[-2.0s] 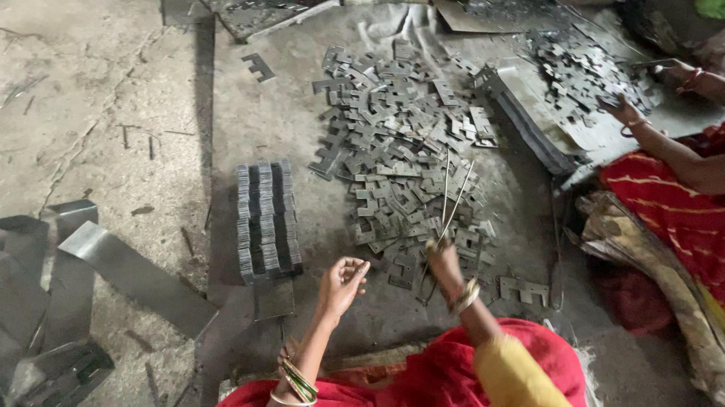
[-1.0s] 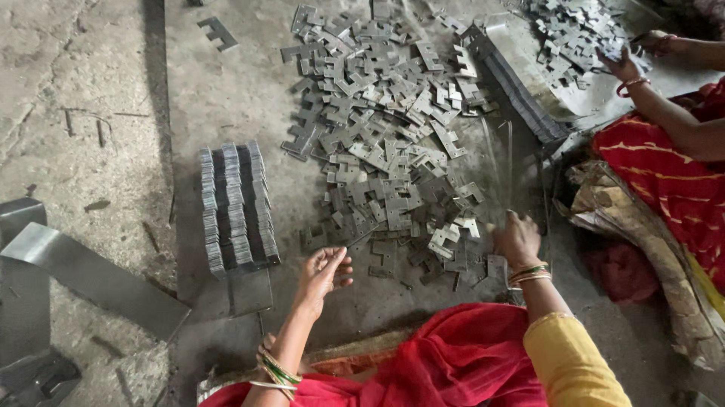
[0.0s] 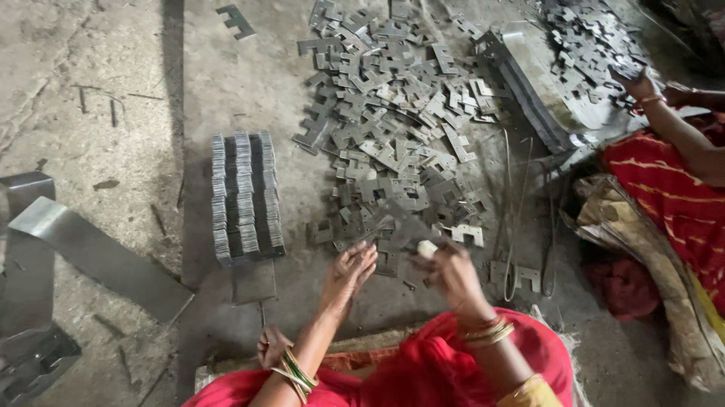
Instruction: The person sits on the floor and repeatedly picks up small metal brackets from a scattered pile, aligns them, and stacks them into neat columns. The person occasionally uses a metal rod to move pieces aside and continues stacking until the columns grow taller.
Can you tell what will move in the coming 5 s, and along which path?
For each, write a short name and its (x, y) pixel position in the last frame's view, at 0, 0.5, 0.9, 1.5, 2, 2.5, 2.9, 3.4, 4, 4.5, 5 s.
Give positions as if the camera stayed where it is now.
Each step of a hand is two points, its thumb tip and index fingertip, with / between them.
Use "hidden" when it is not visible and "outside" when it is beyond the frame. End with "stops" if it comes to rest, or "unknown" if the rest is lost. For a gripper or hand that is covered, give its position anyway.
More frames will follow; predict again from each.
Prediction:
bunch of E-shaped metal brackets: (368, 240) (355, 251) (336, 251) (326, 258) (312, 255) (313, 253) (310, 255) (323, 256) (328, 253) (324, 248) (319, 254)
left hand: (363, 256)/(365, 245) (345, 248)/(341, 237) (337, 244)/(332, 233) (334, 246)/(326, 236) (299, 232)/(285, 237) (310, 234)/(309, 231) (310, 231)/(303, 225) (329, 244)/(318, 234) (334, 240)/(306, 242) (322, 237)/(302, 239) (312, 235)/(318, 231)
right hand: (427, 256)/(422, 244) (404, 217)/(416, 208) (409, 227)/(417, 209) (371, 204)/(356, 190) (350, 217)/(339, 205) (360, 252)/(347, 237) (376, 246)/(374, 235) (412, 226)/(399, 207) (377, 217)/(370, 210) (395, 224)/(388, 216) (367, 250)/(358, 233)

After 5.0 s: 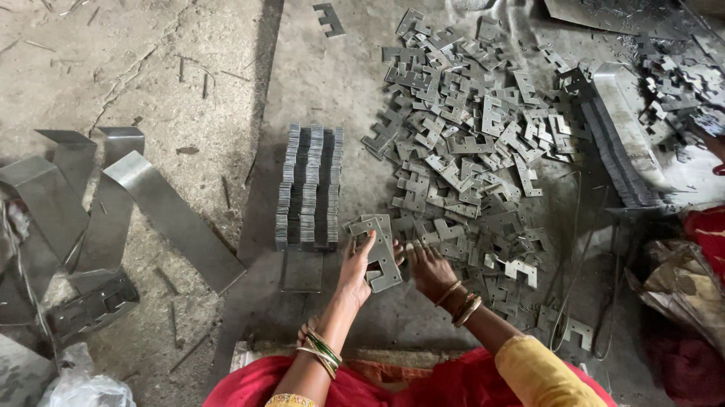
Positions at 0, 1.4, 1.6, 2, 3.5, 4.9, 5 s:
bunch of E-shaped metal brackets: (375, 253) (379, 257) (380, 260) (380, 256) (376, 260) (386, 263) (388, 263)
left hand: (373, 234)/(376, 230) (353, 225)/(383, 235) (351, 224)/(387, 236) (354, 224)/(366, 227) (374, 233)/(379, 231) stops
right hand: (417, 259)/(411, 240) (440, 263)/(441, 247) (436, 275)/(438, 253) (442, 255)/(437, 234) (426, 251)/(426, 242) (458, 271)/(452, 241) (461, 274)/(459, 249)

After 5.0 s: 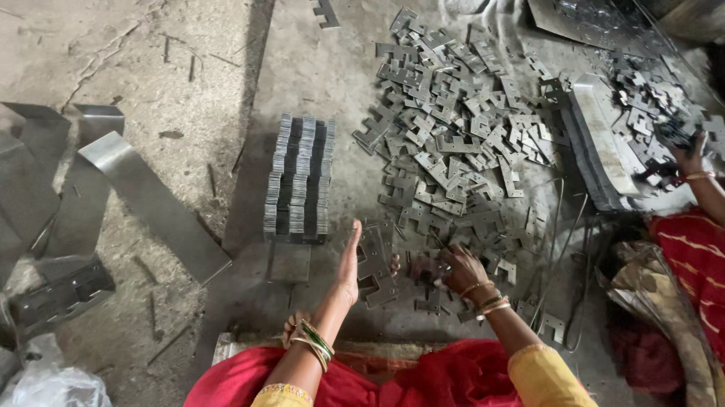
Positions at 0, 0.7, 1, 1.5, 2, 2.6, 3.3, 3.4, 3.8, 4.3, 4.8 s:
left hand: (358, 233)/(354, 227) (370, 238)/(372, 232) (375, 239)/(379, 235) (371, 234)/(385, 236) (370, 237)/(387, 242) (379, 251)/(385, 239) (386, 248)/(388, 247) (384, 246)/(387, 248) (375, 246)/(383, 244) (379, 240)/(392, 249) (370, 232)/(391, 248)
right hand: (444, 275)/(442, 251) (447, 264)/(434, 246) (445, 250)/(444, 241) (428, 274)/(451, 264) (445, 256)/(447, 242) (456, 270)/(459, 256) (484, 255)/(482, 235) (470, 251)/(468, 237) (490, 260)/(497, 242) (474, 282)/(480, 276) (451, 283)/(459, 280)

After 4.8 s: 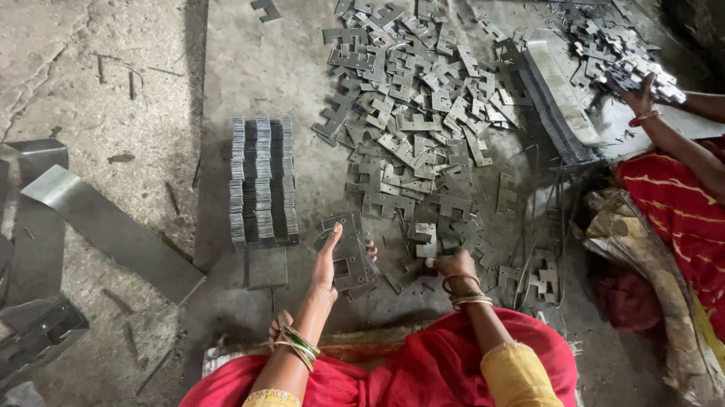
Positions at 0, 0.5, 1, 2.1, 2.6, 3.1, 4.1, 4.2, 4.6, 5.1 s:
bunch of E-shaped metal brackets: (349, 256) (353, 257) (357, 262) (357, 253) (352, 259) (355, 260) (355, 259) (353, 255) (348, 257) (346, 271)
left hand: (338, 227)/(364, 239) (353, 234)/(363, 236) (348, 235)/(357, 245) (337, 230)/(345, 231) (331, 230)/(350, 238) (353, 239)/(369, 243) (351, 238)/(360, 237) (350, 239)/(357, 236) (357, 241)/(360, 241) (364, 263)/(356, 244)
right hand: (433, 261)/(441, 256) (426, 247)/(433, 244) (409, 247)/(402, 236) (401, 264)/(394, 255) (406, 248)/(403, 232) (454, 226)/(452, 207) (442, 230)/(454, 230) (447, 232)/(456, 234) (420, 240)/(416, 228) (383, 276)/(402, 241)

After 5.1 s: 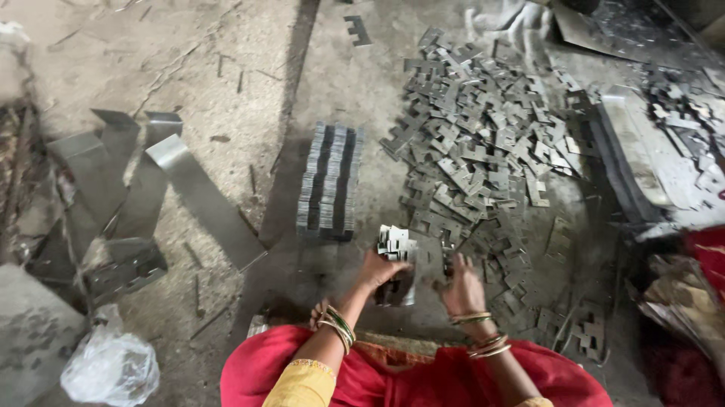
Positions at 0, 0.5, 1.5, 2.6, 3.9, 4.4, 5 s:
bunch of E-shaped metal brackets: (395, 266) (417, 315) (405, 297) (354, 259) (318, 250) stops
left hand: (411, 264)/(407, 246) (406, 316)/(408, 307) (377, 259)/(381, 251) (265, 213)/(269, 214) (337, 197)/(338, 191) (381, 202)/(389, 208) (391, 204)/(394, 208)
right hand: (427, 281)/(451, 252) (419, 332)/(426, 285) (405, 318)/(437, 270) (359, 282)/(371, 252) (404, 246)/(417, 223) (461, 188)/(467, 181) (469, 227)/(469, 220)

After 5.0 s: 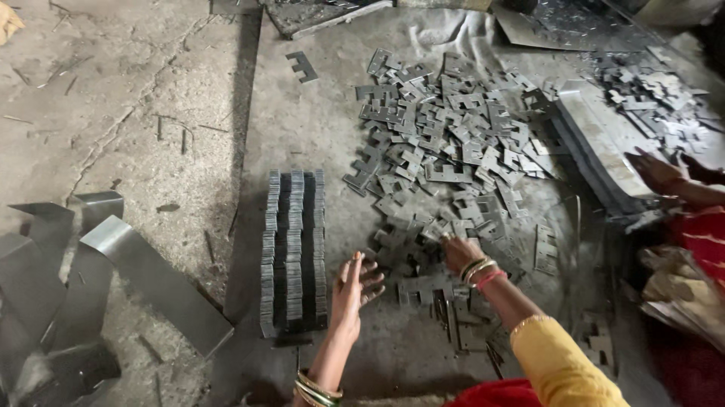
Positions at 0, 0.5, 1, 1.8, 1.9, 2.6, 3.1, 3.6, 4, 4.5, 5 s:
bunch of E-shaped metal brackets: hidden (415, 265) (351, 276) (332, 274) (340, 271) (352, 273) (359, 271) (377, 287) (383, 293) (385, 295) (377, 291)
left hand: (359, 257)/(365, 256) (370, 261)/(370, 265) (354, 259)/(347, 251) (333, 249)/(314, 254) (330, 250)/(327, 254) (328, 249)/(332, 251) (357, 264)/(359, 249) (345, 257)/(380, 261) (355, 259)/(389, 271) (365, 260)/(392, 269) (360, 260)/(386, 268)
right hand: (450, 251)/(449, 243) (435, 276)/(428, 260) (412, 272)/(407, 270) (393, 244)/(383, 227) (388, 247)/(381, 233) (393, 250)/(382, 232) (381, 311)/(410, 284) (430, 263)/(432, 251) (465, 274)/(467, 270) (447, 280)/(438, 253) (447, 289)/(437, 277)

